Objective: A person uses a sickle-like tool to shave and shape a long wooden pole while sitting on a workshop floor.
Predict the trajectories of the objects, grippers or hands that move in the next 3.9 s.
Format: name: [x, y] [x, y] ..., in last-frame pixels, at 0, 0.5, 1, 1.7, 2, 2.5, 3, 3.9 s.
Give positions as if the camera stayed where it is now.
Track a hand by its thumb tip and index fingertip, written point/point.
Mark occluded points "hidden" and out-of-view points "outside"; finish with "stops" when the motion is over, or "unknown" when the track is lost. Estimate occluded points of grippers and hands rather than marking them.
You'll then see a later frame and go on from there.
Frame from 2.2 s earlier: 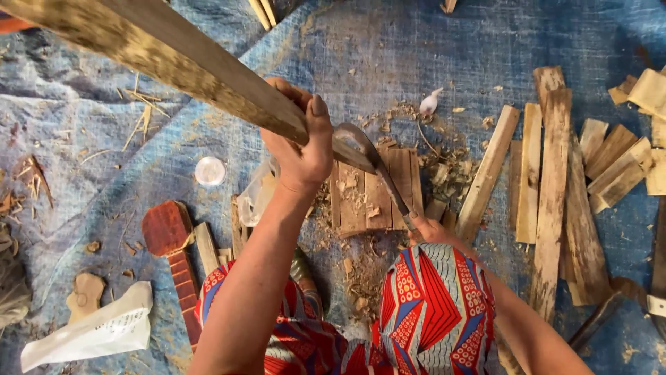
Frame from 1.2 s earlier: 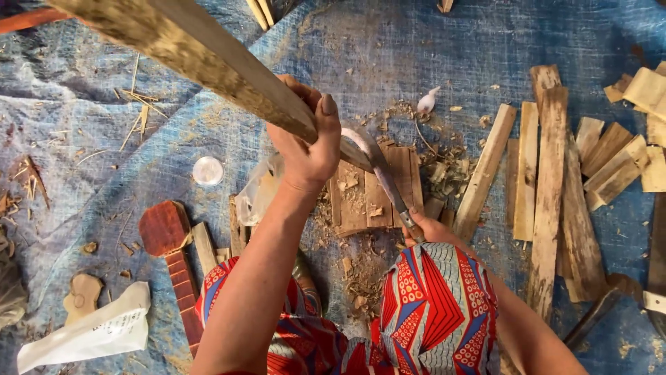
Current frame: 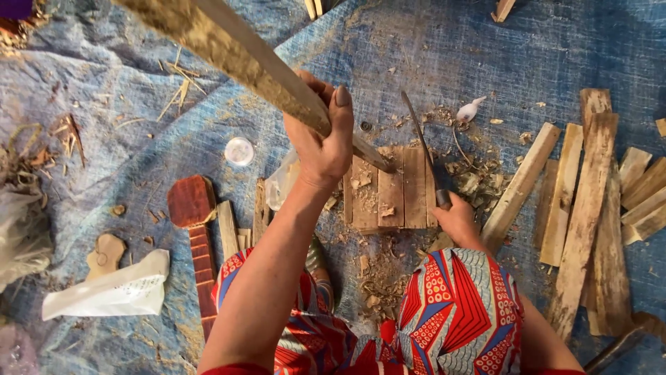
long wooden pole: [265, 75] [268, 66] [258, 61] [263, 68] [267, 61] [265, 63] [256, 58] [271, 58]
long-handled sickle with a hooked blade: [437, 182] [436, 197] [423, 200] [424, 202] [433, 189] [421, 199] [443, 185] [427, 192]
left hand: [344, 93]/[332, 91] [362, 83]/[342, 66] [362, 88]/[338, 76] [355, 84]/[336, 73] [351, 77]/[333, 64] [361, 85]/[338, 68] [352, 81]/[324, 60] [359, 88]/[340, 68]
right hand: [432, 210]/[441, 196] [449, 219]/[447, 199] [439, 220]/[432, 202] [437, 220]/[435, 207] [443, 215]/[442, 190] [432, 212]/[428, 205] [461, 215]/[459, 188] [438, 212]/[436, 196]

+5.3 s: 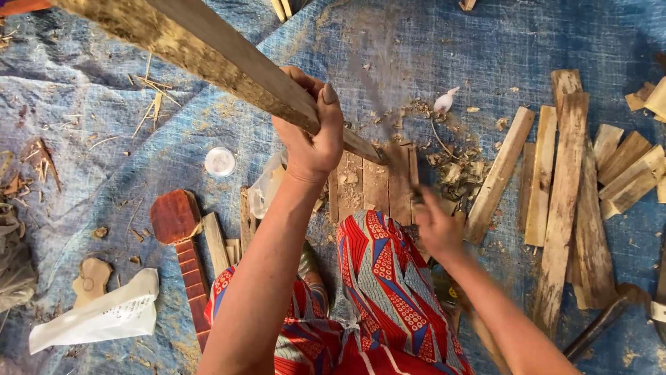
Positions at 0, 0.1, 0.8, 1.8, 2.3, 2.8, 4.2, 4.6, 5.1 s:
long wooden pole: [237, 71] [243, 69] [239, 68] [250, 76] [250, 74] [255, 76] [261, 70] [261, 75] [268, 81]
long-handled sickle with a hooked blade: [408, 182] [403, 191] [407, 191] [407, 199] [405, 192] [404, 196] [410, 192] [404, 191] [403, 187]
left hand: [325, 91]/[310, 71] [332, 94]/[316, 78] [328, 97]/[317, 80] [338, 105]/[322, 89] [334, 98]/[325, 91] [342, 99]/[331, 94] [341, 99]/[331, 85] [340, 101]/[327, 83] [352, 109]/[346, 116]
right hand: [419, 211]/[419, 187] [411, 211]/[411, 196] [417, 211]/[416, 191] [418, 208]/[410, 205] [414, 214]/[415, 196] [416, 205]/[409, 205] [418, 210]/[413, 195] [413, 211]/[413, 195] [417, 199]/[416, 199]

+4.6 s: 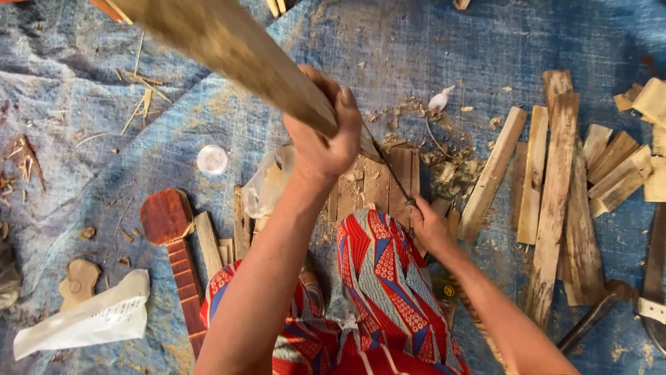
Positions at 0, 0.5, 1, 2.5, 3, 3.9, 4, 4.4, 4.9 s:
long wooden pole: [265, 69] [273, 75] [288, 62] [291, 45] [278, 61] [251, 66] [257, 63] [251, 64] [234, 74]
long-handled sickle with a hooked blade: [403, 191] [402, 186] [423, 175] [404, 179] [480, 221] [440, 213] [442, 211] [408, 204] [397, 200]
left hand: [346, 98]/[335, 79] [361, 106]/[353, 114] [354, 91]/[348, 77] [354, 96]/[339, 85] [331, 82]/[307, 52] [331, 75]/[310, 52] [337, 74]/[317, 52] [331, 83]/[319, 61] [333, 95]/[322, 81]
right hand: [412, 211]/[412, 195] [416, 199]/[414, 199] [434, 203]/[430, 177] [402, 193]/[403, 191] [471, 283]/[457, 235] [439, 235]/[443, 225] [442, 236]/[450, 223] [411, 231]/[413, 223] [396, 226]/[407, 219]

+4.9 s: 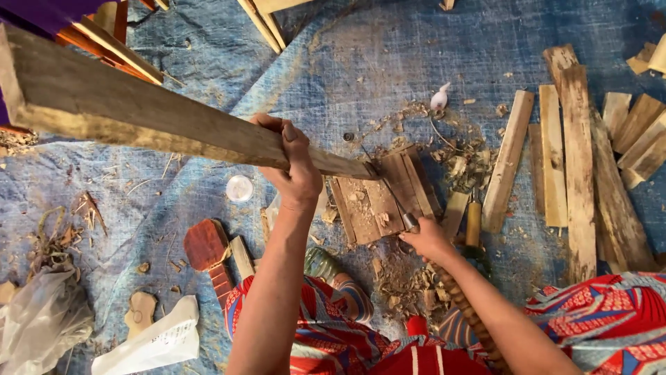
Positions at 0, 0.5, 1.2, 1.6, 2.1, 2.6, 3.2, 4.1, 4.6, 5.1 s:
long wooden pole: [203, 131] [208, 133] [227, 115] [213, 117] [208, 116] [220, 111] [211, 117] [247, 107] [228, 116] [229, 118]
left hand: [289, 131]/[278, 121] [293, 130]/[279, 121] [304, 125]/[296, 117] [299, 124]/[284, 112] [290, 119]/[274, 107] [299, 123]/[294, 113] [294, 125]/[280, 111] [304, 124]/[294, 113] [298, 127]/[289, 119] [284, 128]/[282, 117]
right hand: [405, 235]/[417, 228] [402, 230]/[410, 233] [397, 239]/[403, 239] [402, 235]/[407, 234] [403, 236]/[407, 229] [406, 244]/[406, 243] [399, 238]/[406, 238] [400, 244]/[402, 237] [399, 233]/[400, 231] [398, 240]/[406, 233]

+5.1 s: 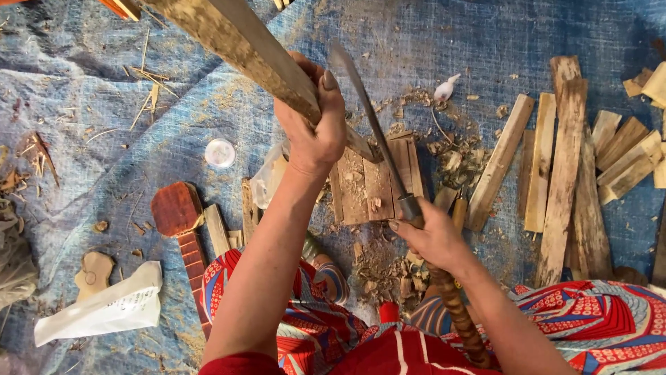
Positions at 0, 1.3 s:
left hand: [323, 85]/[325, 72] [321, 74]/[311, 54]

